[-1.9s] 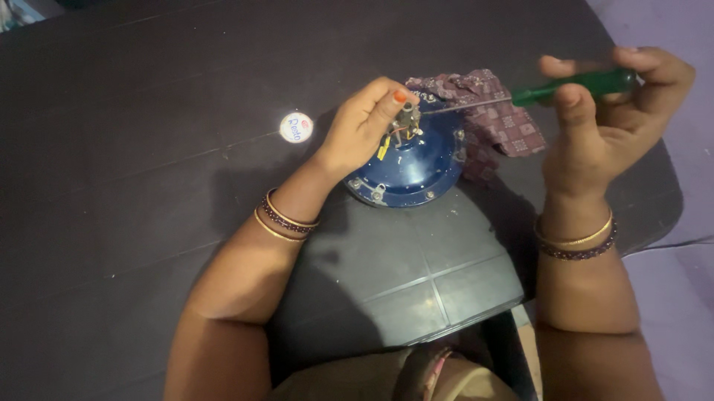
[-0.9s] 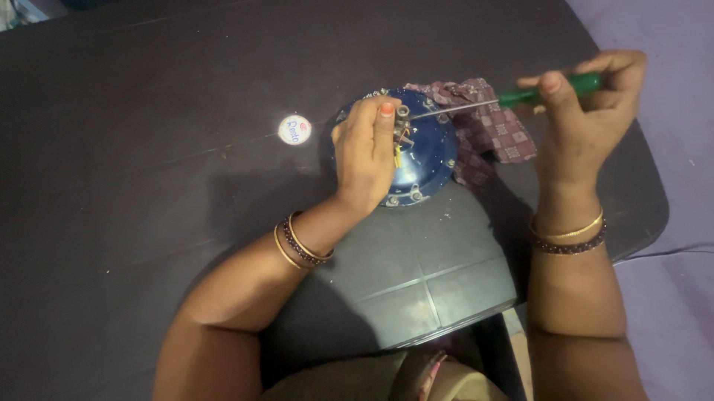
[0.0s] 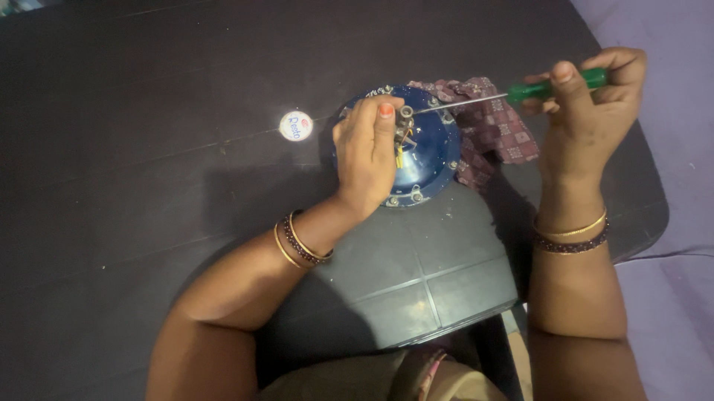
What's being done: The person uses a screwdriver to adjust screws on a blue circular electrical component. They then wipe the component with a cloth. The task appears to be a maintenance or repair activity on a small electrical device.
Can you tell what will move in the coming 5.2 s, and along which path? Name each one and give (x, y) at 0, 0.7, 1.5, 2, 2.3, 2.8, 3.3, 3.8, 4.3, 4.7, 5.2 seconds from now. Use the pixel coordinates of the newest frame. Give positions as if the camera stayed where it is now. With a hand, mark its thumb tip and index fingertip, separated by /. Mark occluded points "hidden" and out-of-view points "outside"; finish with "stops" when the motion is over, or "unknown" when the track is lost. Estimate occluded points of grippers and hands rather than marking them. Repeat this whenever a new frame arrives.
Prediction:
green-handled screwdriver: (515, 94) (516, 93) (508, 92) (490, 113) (466, 148) (454, 178) (439, 190) (422, 205) (442, 201) (478, 146) (468, 166)
blue circular fan motor: (402, 147) (403, 146) (403, 145) (394, 144) (394, 146) (392, 145) (396, 147) (401, 145) (406, 137) (391, 140) (387, 121)
left hand: (385, 107)/(396, 106) (387, 109)/(397, 104) (389, 112)/(394, 102) (421, 139)/(384, 97) (405, 126)/(383, 86) (383, 131)/(382, 86) (408, 129)/(391, 104) (409, 123)/(412, 95) (389, 136)/(382, 93) (393, 149)/(376, 95) (389, 122)/(373, 79)
right hand: (562, 62)/(588, 67) (561, 63)/(587, 67) (549, 65)/(576, 63) (506, 124)/(519, 103) (483, 162)/(482, 152) (462, 187)/(463, 197) (444, 208)/(442, 214) (424, 219)/(416, 227) (447, 221)/(441, 225) (468, 166)/(462, 151) (460, 175)/(467, 157)

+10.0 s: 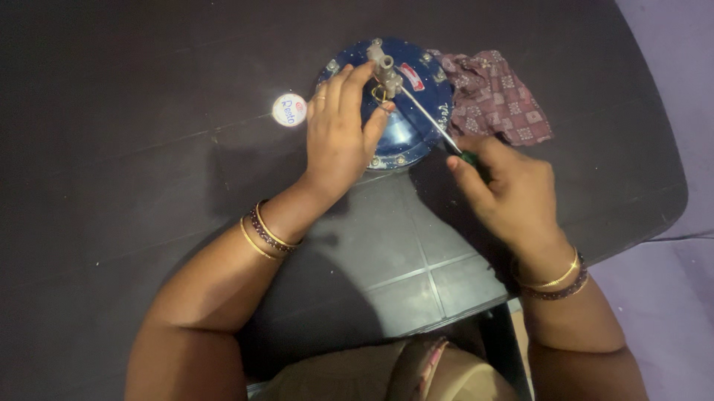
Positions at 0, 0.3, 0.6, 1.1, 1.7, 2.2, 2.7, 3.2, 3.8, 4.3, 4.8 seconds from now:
green-handled screwdriver: (462, 153) (465, 152) (455, 157) (453, 157) (446, 158) (463, 126) (466, 130) (459, 133) (446, 124) (447, 116) (455, 127)
right hand: (452, 159)/(460, 140) (454, 159)/(462, 140) (445, 162)/(451, 142) (447, 163)/(449, 150) (438, 168)/(446, 147) (460, 146)/(462, 125) (469, 141)/(470, 126) (457, 147)/(462, 125) (446, 142)/(453, 120) (441, 134)/(443, 107) (454, 142)/(462, 118)

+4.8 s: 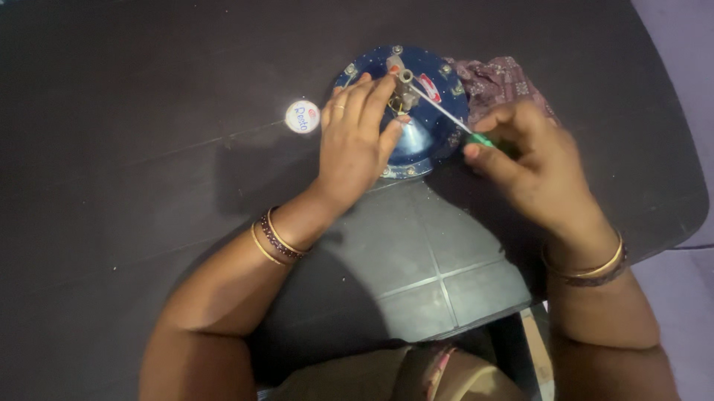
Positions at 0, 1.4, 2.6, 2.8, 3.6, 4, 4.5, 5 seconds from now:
green-handled screwdriver: (472, 135) outside (510, 9) (490, 23) (480, 39) (476, 33) (471, 44) (468, 42)
blue circular fan motor: (400, 111) (413, 119) (419, 122) (421, 121) stops
left hand: (404, 125)/(390, 76) (405, 122)/(405, 74) (410, 131)/(411, 81) (411, 132)/(412, 81) (419, 136)/(414, 80) (418, 136)/(418, 84) stops
right hand: (471, 150)/(479, 126) (696, 5)/(709, 7) outside (529, 9)/outside (481, 1)/outside (484, 7)/outside (487, 27)/outside (481, 11)/outside

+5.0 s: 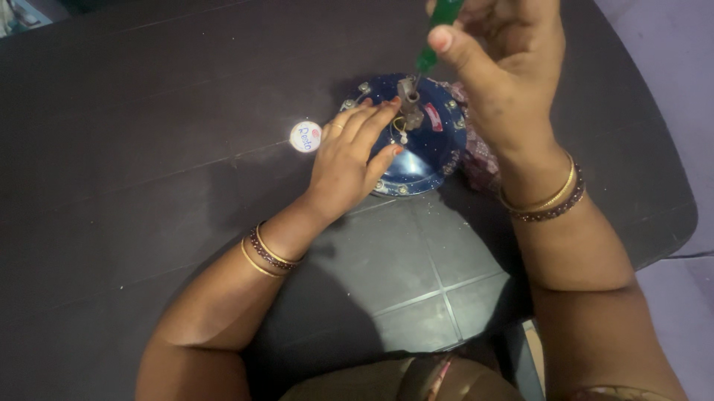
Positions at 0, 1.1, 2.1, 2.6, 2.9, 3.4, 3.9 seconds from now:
green-handled screwdriver: (426, 59) (428, 59) (427, 60) (426, 65) (424, 62) (423, 69) (421, 76)
left hand: (400, 151)/(395, 101) (376, 138)/(378, 126) (376, 144)/(370, 95) (376, 144)/(370, 100) (377, 146)/(372, 105) (372, 152)/(373, 126) (380, 158)/(385, 135)
right hand: (434, 32)/outside (450, 31)/outside (451, 21)/outside (427, 30)/(440, 5) (444, 34)/(441, 22) (425, 46)/(442, 2) (415, 52)/(424, 26)

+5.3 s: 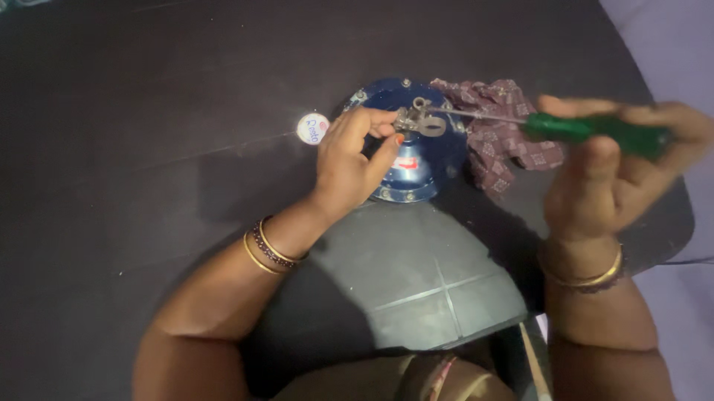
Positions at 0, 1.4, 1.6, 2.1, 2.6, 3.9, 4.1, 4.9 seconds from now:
green-handled screwdriver: (538, 125) (517, 111) (504, 113) (508, 109) (511, 108) (555, 113) (515, 124) (474, 153)
left hand: (397, 137)/(391, 116) (403, 136)/(400, 102) (403, 136)/(399, 101) (403, 136)/(400, 101) (402, 135)/(399, 100) (405, 153)/(392, 149) (396, 147)/(380, 97) (402, 137)/(395, 103)
right hand: (600, 137)/(635, 105) (575, 115)/(596, 91) (573, 110)/(590, 86) (589, 113)/(608, 86) (572, 106)/(594, 84) (629, 108)/(639, 83) (567, 136)/(596, 106) (501, 182)/(525, 165)

